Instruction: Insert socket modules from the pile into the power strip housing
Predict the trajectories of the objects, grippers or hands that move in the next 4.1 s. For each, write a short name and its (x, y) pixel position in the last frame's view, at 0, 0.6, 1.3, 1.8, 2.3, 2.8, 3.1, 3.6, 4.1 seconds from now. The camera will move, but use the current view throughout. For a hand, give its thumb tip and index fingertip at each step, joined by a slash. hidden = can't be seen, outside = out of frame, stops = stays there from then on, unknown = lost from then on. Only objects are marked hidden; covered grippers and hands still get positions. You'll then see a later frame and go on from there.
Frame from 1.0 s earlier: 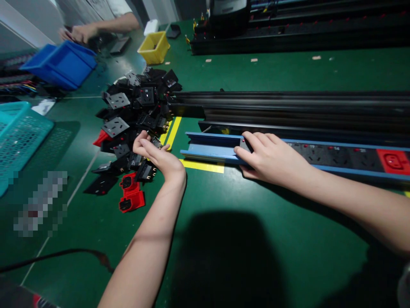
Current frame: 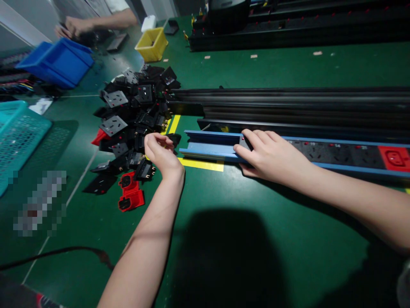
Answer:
grey-faced black socket module: (172, 140) (175, 132) (178, 138) (180, 143) (180, 142) (180, 139) stops
left hand: (151, 132)/(162, 140) (155, 133)/(155, 135) (162, 131)/(164, 128) (174, 134)/(161, 131) (175, 137)/(162, 128) (173, 133)/(169, 129) (174, 133)/(171, 137) (174, 132)/(170, 136) (171, 128)/(171, 127)

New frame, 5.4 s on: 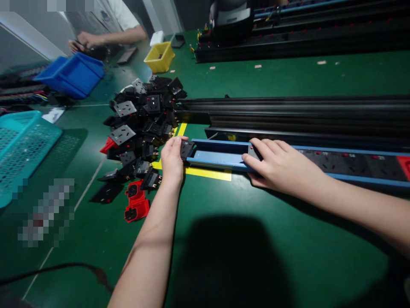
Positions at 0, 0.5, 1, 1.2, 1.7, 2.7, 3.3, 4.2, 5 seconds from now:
grey-faced black socket module: (187, 150) (185, 149) (189, 149) (189, 149) (192, 149) (190, 150) (197, 150) (209, 151) (237, 153)
left hand: (180, 137)/(187, 141) (170, 136)/(183, 140) (175, 136)/(191, 137) (176, 136)/(190, 136) (183, 138)/(192, 135) (194, 142)/(191, 136) (199, 144)/(196, 137) (203, 146)/(198, 152) (240, 171)/(226, 155)
right hand: (253, 169)/(248, 158) (253, 169)/(248, 158) (253, 169)/(248, 158) (252, 170)/(248, 159) (252, 170)/(244, 153) (252, 170)/(246, 152) (253, 170)/(247, 153) (252, 169)/(244, 142) (251, 168)/(245, 142)

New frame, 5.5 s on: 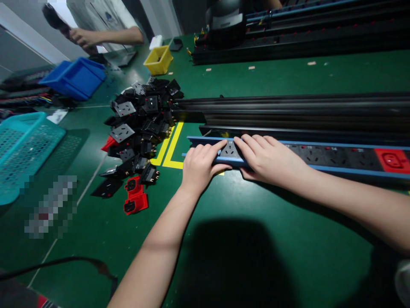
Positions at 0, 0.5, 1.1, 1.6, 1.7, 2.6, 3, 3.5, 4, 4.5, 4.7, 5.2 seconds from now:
grey-faced black socket module: (229, 150) (232, 148) (231, 147) (238, 146) (241, 146) stops
left hand: (233, 168)/(224, 142) (207, 155)/(207, 141) (171, 133)/(183, 138) (172, 133)/(183, 139) (172, 134)/(183, 139) (163, 133)/(170, 136) (151, 139)/(146, 136) (142, 145)/(137, 142) (146, 144)/(147, 141) (146, 144)/(150, 143) (150, 143)/(155, 142) (147, 146)/(142, 143)
right hand: (242, 163)/(236, 138) (244, 165)/(226, 146) (242, 165)/(215, 148) (242, 165)/(227, 149) (242, 164)/(231, 149) stops

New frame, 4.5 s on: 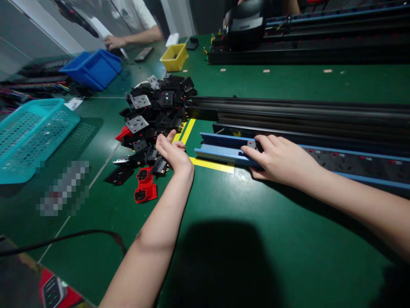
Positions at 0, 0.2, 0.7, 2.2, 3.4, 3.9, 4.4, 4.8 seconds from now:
grey-faced black socket module: hidden hidden hidden (171, 143) (189, 135) (190, 133) (192, 131) (185, 132)
left hand: (160, 137)/(164, 136) (165, 136)/(168, 136) (161, 139)/(156, 136) (173, 138)/(166, 136) (186, 137)/(176, 130) unknown

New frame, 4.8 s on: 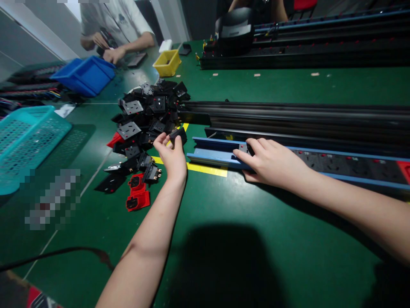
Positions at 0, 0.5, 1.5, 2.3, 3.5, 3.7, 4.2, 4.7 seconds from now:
grey-faced black socket module: (178, 137) (173, 140) (184, 145) (190, 145) (190, 146) (190, 146) (190, 146) (196, 147)
left hand: (178, 138)/(166, 134) (168, 136)/(164, 132) (172, 136)/(184, 135) (179, 134)/(190, 136) (195, 140)/(193, 134) (194, 140)/(193, 134) (194, 140)/(193, 135) (198, 141)/(196, 137)

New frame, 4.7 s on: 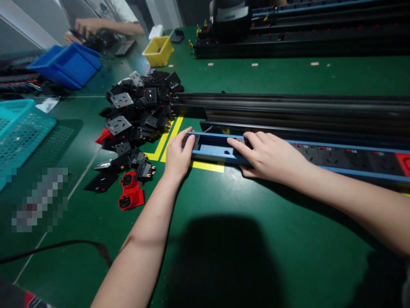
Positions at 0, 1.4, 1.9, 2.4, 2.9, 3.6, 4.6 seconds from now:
grey-faced black socket module: (192, 142) (227, 146) (229, 145) (228, 146) (233, 147) (231, 148) (234, 146)
left hand: (193, 136)/(191, 131) (226, 166)/(220, 139) (227, 166)/(220, 139) (228, 166)/(221, 138) (225, 162)/(227, 144) (177, 133)/(175, 132) (150, 167)/(116, 153)
right hand: (243, 162)/(230, 140) (242, 162)/(237, 127) (242, 162)/(235, 128) (243, 160)/(236, 127) (243, 160)/(236, 127) (243, 161)/(228, 135) (245, 163)/(221, 146)

